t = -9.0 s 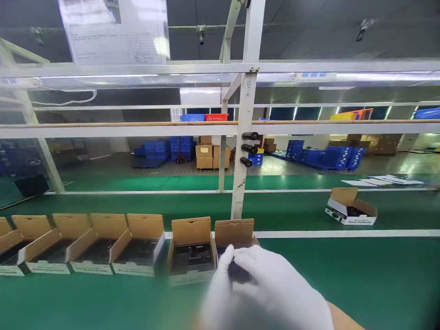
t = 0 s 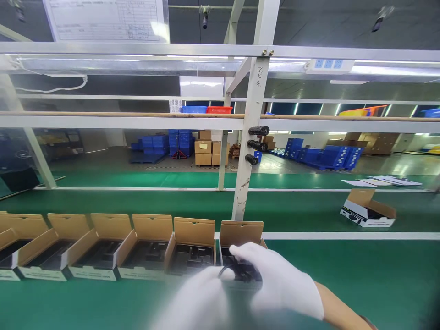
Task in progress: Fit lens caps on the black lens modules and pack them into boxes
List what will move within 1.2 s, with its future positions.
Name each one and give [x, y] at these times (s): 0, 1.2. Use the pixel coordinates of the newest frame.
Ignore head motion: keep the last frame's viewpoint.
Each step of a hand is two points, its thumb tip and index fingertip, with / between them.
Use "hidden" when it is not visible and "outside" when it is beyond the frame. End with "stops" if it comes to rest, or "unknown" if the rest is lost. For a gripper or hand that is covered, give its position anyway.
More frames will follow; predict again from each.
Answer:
black lens module with cable: [237, 270] [245, 274]
left hand: [220, 279]/[229, 276] [237, 287]/[236, 284]
right hand: [249, 290]/[232, 252] [253, 285]/[258, 287]

